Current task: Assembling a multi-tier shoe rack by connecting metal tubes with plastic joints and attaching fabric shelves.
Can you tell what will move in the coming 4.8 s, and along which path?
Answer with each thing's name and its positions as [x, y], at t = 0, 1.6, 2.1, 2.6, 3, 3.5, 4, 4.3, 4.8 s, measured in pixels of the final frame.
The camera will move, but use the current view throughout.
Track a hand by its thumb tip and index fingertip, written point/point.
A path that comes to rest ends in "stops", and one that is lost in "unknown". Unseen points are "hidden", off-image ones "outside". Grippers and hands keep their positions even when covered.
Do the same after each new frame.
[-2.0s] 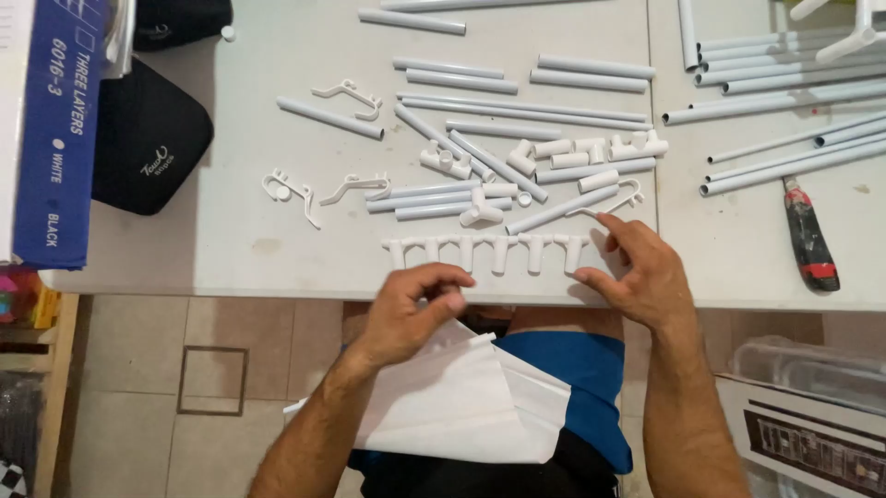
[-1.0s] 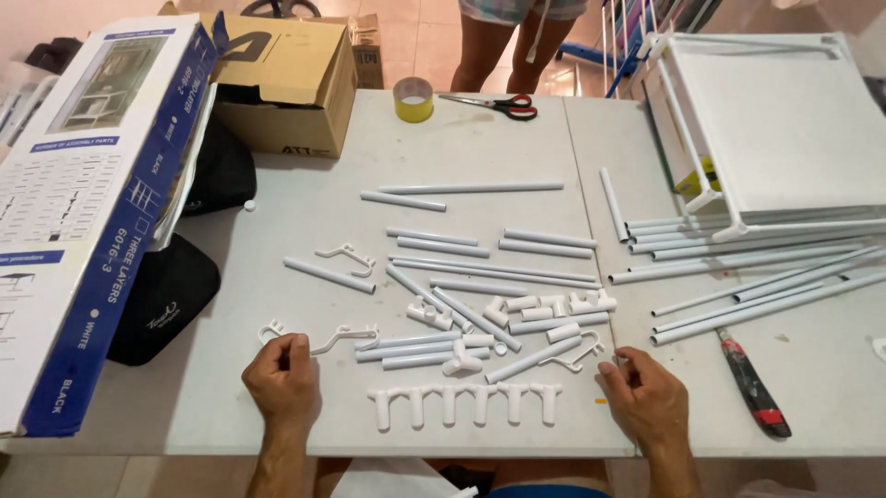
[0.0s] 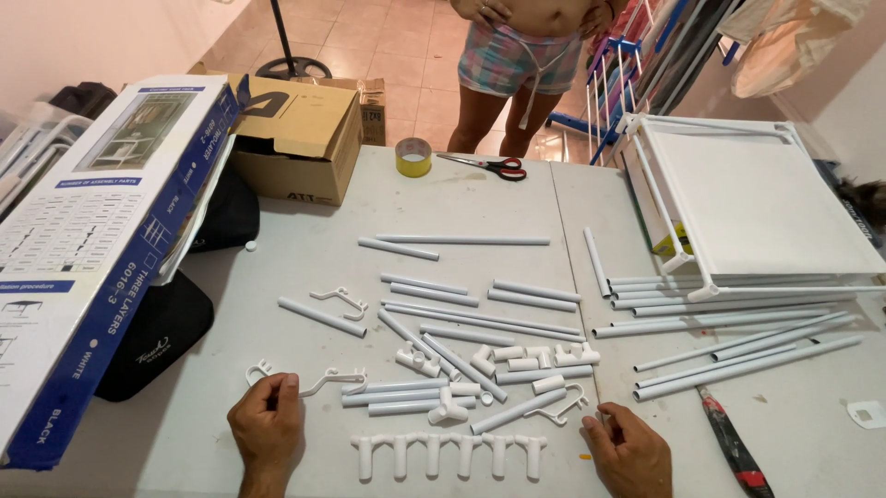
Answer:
white plastic hook: [262, 371] [262, 371] [262, 371] [279, 380] [296, 387] [262, 386] [274, 364] stops
white plastic hook: [336, 378] [336, 378] [336, 378] [336, 378] [332, 376] [318, 355] stops
left hand: [289, 379]/[294, 384] [287, 378]/[290, 381] [288, 382]/[293, 390] [265, 384]/[268, 366] [306, 405]/[313, 376] [233, 389]/[240, 368] [211, 409]/[213, 367] [251, 385]/[229, 361] [253, 382]/[265, 377]
right hand: [588, 419]/[600, 414] outside [614, 448]/[605, 477] [591, 452]/[605, 485] [587, 448]/[598, 473] [588, 446]/[601, 470] [589, 446]/[604, 478] [587, 443]/[601, 478] [669, 454]/[665, 482]

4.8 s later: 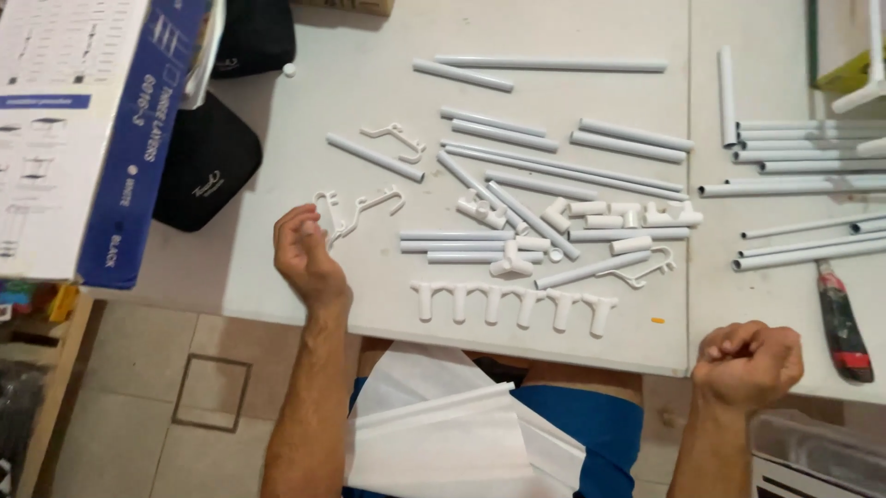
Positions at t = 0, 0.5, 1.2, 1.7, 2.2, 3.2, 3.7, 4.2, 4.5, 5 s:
white fabric shelf sheet: [450, 432] [450, 432] [450, 432] [450, 432] [450, 432] [462, 454] [456, 474] [455, 463] [454, 464] [448, 461]
thin white metal tube: [426, 407] [426, 407] [426, 407] [426, 407] [426, 407] [410, 413] [410, 416] [412, 409] [411, 407] [411, 398]
white plastic corner connector: [599, 313] [599, 313] [599, 313] [599, 313] [599, 313] [621, 310] [587, 391] [578, 392] [577, 394] [589, 387]
left hand: [308, 224]/[321, 220] [328, 237]/[340, 225] [334, 224]/[346, 226] [337, 224]/[347, 229] [339, 226]/[347, 228] [489, 407]/[479, 407] [508, 405]/[502, 404] [509, 397]/[495, 408] [507, 396]/[490, 408] [514, 396]/[509, 383]
right hand: [766, 332]/[752, 359] [693, 318]/[696, 325] [691, 310]/[685, 318] [694, 309]/[690, 315] [692, 307]/[689, 314] [618, 322]/[631, 298] [578, 395]/[566, 376] [559, 383]/[550, 376] [554, 383]/[549, 379] [539, 387]/[550, 376]

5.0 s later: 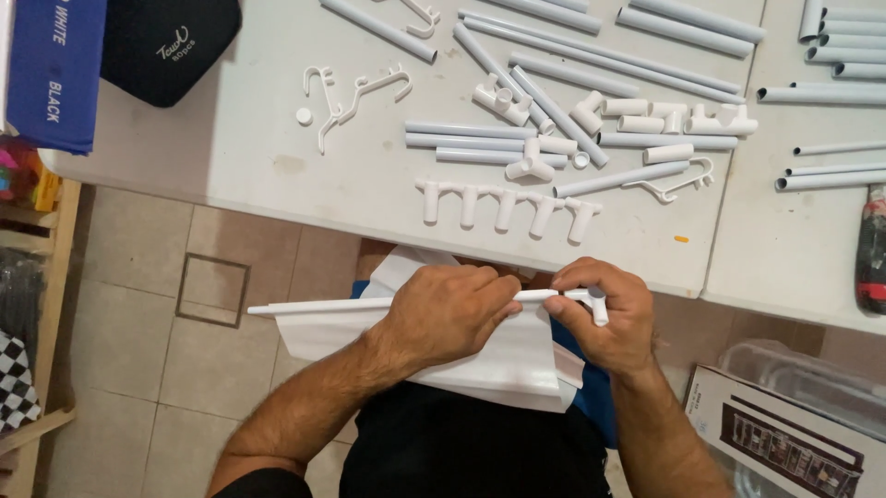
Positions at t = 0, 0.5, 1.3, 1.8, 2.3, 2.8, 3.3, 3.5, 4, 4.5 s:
white fabric shelf sheet: [443, 362] [427, 357] [403, 329] [396, 317] [379, 312] [387, 312] [385, 310] [381, 305] [403, 318] [392, 312]
thin white metal tube: [407, 302] [434, 296] [417, 308] [416, 312] [400, 314] [400, 315] [394, 313] [391, 305] [425, 290] [415, 285]
white plastic corner connector: [594, 302] [645, 296] [610, 313] [612, 326] [600, 339] [590, 340] [574, 335] [570, 330] [621, 305] [599, 282]
left hand: [516, 305]/[511, 293] [472, 302]/[460, 298] [526, 312]/[515, 313] [523, 321]/[507, 324] [507, 322]/[503, 330] [499, 328]/[507, 332] [493, 326]/[495, 329] [493, 320]/[496, 321] [478, 301]/[466, 300] [493, 291]/[479, 282]
right hand: [542, 298]/[555, 287] [596, 288]/[605, 283] [577, 313]/[579, 287] [569, 330]/[571, 312] [565, 331]/[565, 324] [551, 332]/[562, 322] [534, 326]/[538, 313] [534, 322]/[537, 312] [588, 300]/[587, 295] [629, 282]/[582, 264]

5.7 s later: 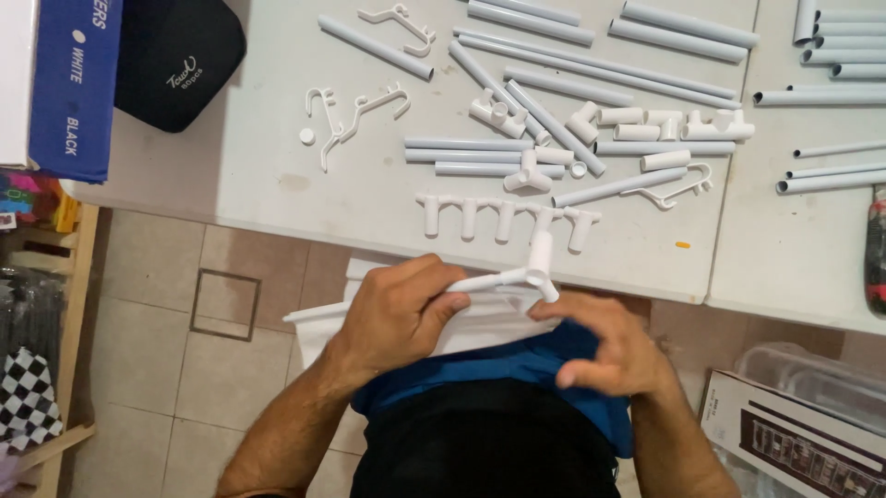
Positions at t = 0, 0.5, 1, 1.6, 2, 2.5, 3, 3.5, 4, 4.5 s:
white fabric shelf sheet: [415, 321] [446, 326] [485, 317] [472, 305] [488, 303] [472, 314] [477, 313] stops
thin white metal tube: [395, 300] [270, 287] [308, 325] [284, 301] [309, 299] [324, 304] [336, 313] [341, 306] stops
white plastic corner connector: [537, 270] [274, 182] [270, 197] [208, 193] [260, 170] [311, 169] [322, 179] stops
left hand: [465, 295]/[467, 285] [272, 270]/[285, 258] [301, 274]/[303, 267] [267, 268]/[266, 251] [307, 242]/[294, 233] [327, 233]/[320, 223] [327, 236]/[316, 228] [335, 242]/[325, 236] [335, 242]/[322, 228] [320, 191]/[300, 176]
right hand: [557, 381]/[535, 315] [634, 357]/[626, 343] [676, 277]/[694, 258] [619, 349]/[631, 360] [629, 321]/[634, 324] [602, 342]/[621, 352] [601, 348]/[610, 349] [596, 344]/[618, 350] [676, 259]/[684, 261] [615, 84]/[608, 69]

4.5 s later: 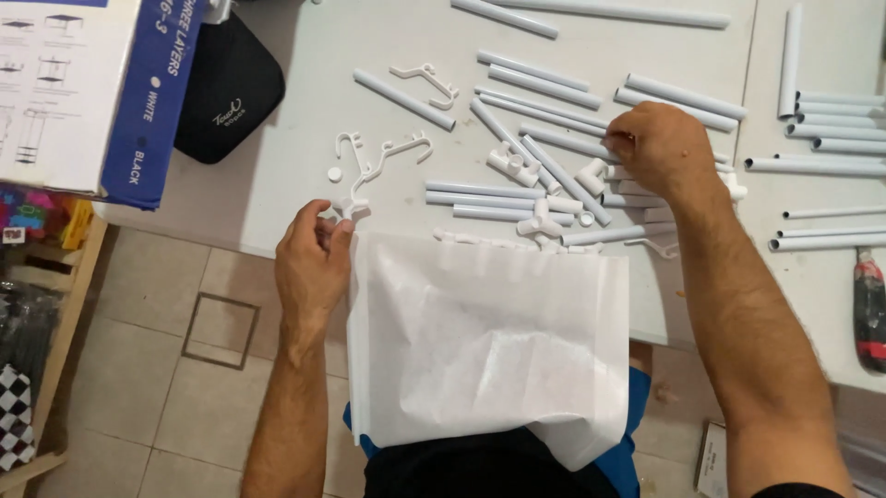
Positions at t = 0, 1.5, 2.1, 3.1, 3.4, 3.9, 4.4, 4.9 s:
white fabric shelf sheet: [487, 346] [481, 351] [461, 299] [489, 262] [487, 244] [495, 236] stops
thin white metal tube: [356, 332] [345, 327] [326, 311] [380, 307] [382, 307] [419, 320] stops
white plastic corner connector: [347, 210] [332, 212] [290, 204] [339, 184] [338, 191] [351, 217] stops
thin white metal tube: [598, 122] [603, 120] [641, 116] [686, 219] [731, 220] [774, 364] stops
left hand: [344, 222]/[326, 207] [565, 257]/[572, 241] [529, 168]/[543, 152] [620, 206]/[641, 188] [647, 250]/[664, 261] [643, 202]/[659, 215] stops
right hand: [617, 143]/[611, 130] [644, 153]/[640, 137] [681, 131]/[683, 128] [635, 303]/[652, 313] [703, 299]/[706, 282] [767, 375]/[767, 365] [759, 361]/[764, 353] [767, 362]/[771, 353]

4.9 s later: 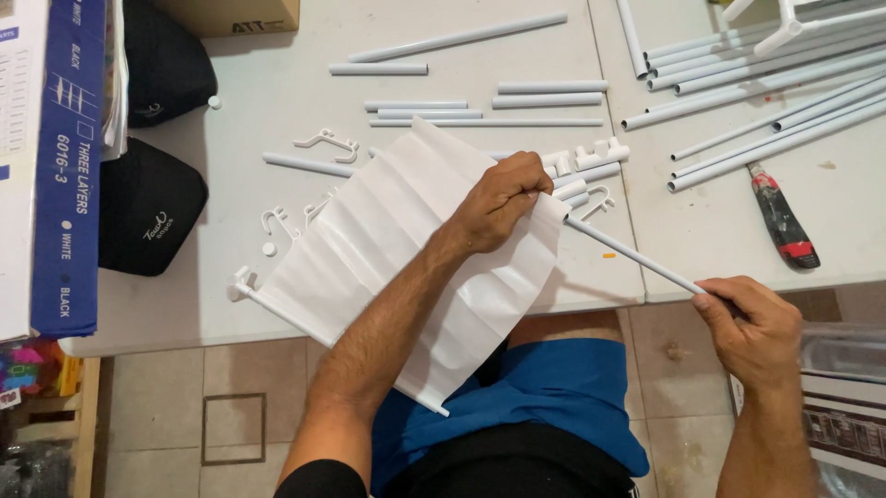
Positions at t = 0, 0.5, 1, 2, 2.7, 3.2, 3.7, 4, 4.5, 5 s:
white fabric shelf sheet: [408, 263] [409, 260] [401, 258] [450, 252] [455, 265] [520, 245] [512, 261] [513, 292] [531, 444] [427, 457]
thin white metal tube: [343, 351] [343, 351] [343, 351] [343, 351] [343, 351] [360, 335] [391, 335] [352, 322] [327, 470] [228, 497]
white plastic corner connector: [241, 284] [241, 284] [241, 284] [241, 284] [241, 284] [257, 258] [300, 249] [314, 216] outside hidden
thin white metal tube: [689, 286] [704, 280] [679, 289] [589, 215] [573, 214] [618, 186] [615, 189] [670, 267] [714, 384] [614, 441]
left hand: [526, 193]/[542, 201] [570, 212]/[566, 211] [597, 242]/[586, 236] [649, 290]/[647, 283] [652, 310]/[654, 300] [587, 340]/[595, 310] [426, 349]/[416, 339] [361, 373]/[364, 359] [339, 450]/[356, 435] [279, 457]/[281, 426]
right hand: [697, 292]/[698, 283] [720, 290]/[723, 283] [691, 294]/[683, 281] [740, 279]/[694, 250] [690, 291]/[632, 255] [676, 278]/[646, 260] [642, 274]/[641, 276] [635, 364]/[631, 339] [616, 405]/[616, 409] [569, 426]/[562, 421]

